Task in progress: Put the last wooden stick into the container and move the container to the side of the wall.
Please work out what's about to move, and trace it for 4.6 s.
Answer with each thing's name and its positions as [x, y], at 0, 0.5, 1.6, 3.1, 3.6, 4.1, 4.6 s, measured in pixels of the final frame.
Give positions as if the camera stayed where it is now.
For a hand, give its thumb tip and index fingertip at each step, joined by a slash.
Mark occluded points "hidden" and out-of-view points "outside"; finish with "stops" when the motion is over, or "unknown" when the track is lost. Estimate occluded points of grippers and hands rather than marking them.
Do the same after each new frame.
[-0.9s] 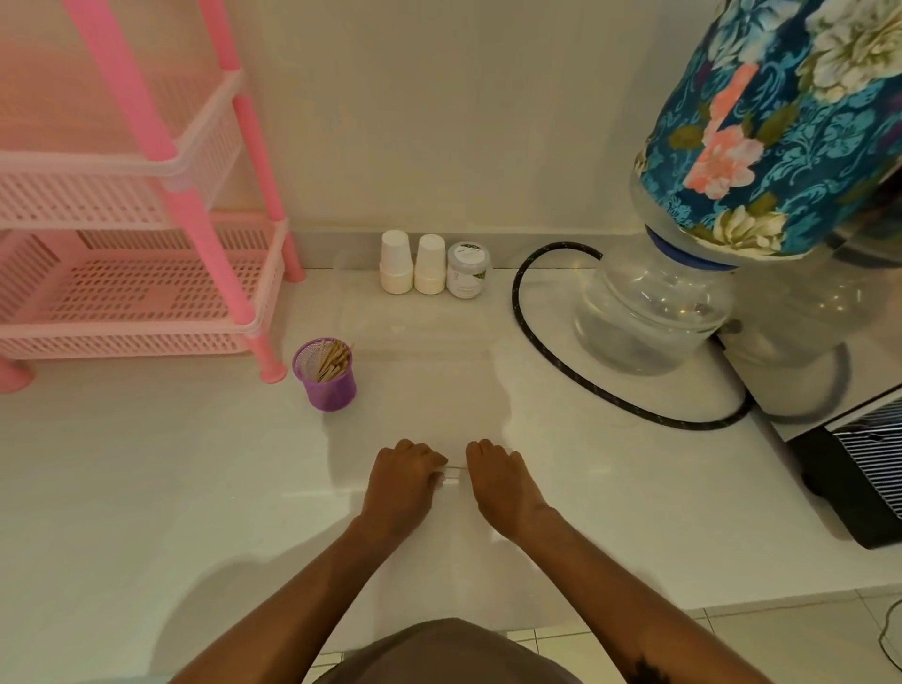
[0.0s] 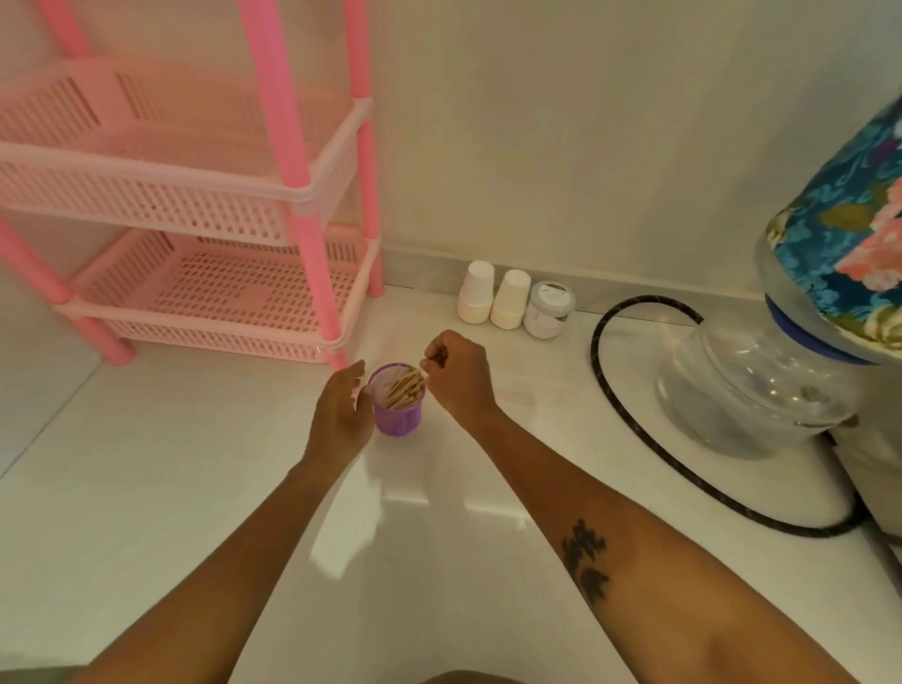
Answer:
purple plastic container of sticks: [397, 401] [397, 401] [500, 420] [494, 429] [494, 424] [493, 422] [490, 413]
left hand: [364, 389]/[362, 366] [368, 368]/[389, 367] [430, 401]/[452, 413] [459, 398]/[482, 406] [453, 398]/[466, 404] stops
right hand: [435, 366]/[432, 362] [418, 364]/[415, 359] [470, 431]/[514, 397] [477, 452]/[508, 400] [476, 441]/[512, 394] [475, 440]/[519, 393] [468, 429]/[517, 381]

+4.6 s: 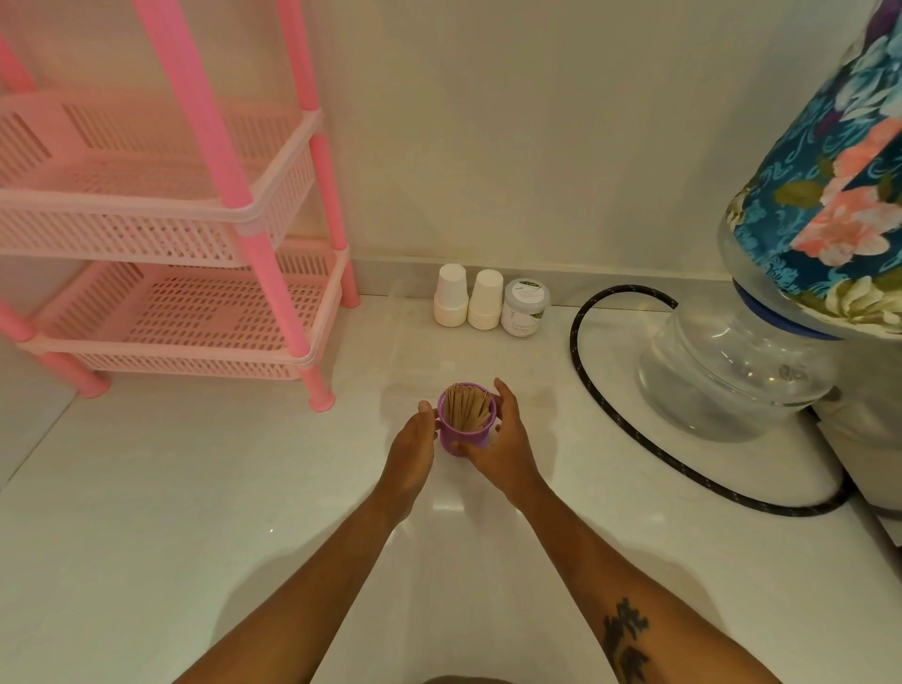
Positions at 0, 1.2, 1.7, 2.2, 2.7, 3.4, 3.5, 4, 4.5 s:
purple plastic container of sticks: [467, 417] [466, 420] [462, 416] [460, 408] [445, 374] [418, 312] [416, 312] [417, 302] [415, 297]
left hand: [423, 404]/[442, 408] [427, 408]/[450, 418] [422, 400]/[446, 409] [413, 394]/[433, 397] [403, 356]/[422, 357] [386, 291]/[415, 298] [384, 291]/[409, 299] [398, 301]/[392, 298] [401, 311]/[401, 308]
right hand: [444, 435]/[492, 383] [443, 440]/[480, 397] [442, 431]/[475, 394] [438, 422]/[476, 385] [422, 394]/[461, 351] [404, 322]/[433, 297] [403, 322]/[430, 298] [407, 307]/[437, 296] [420, 325]/[433, 313]

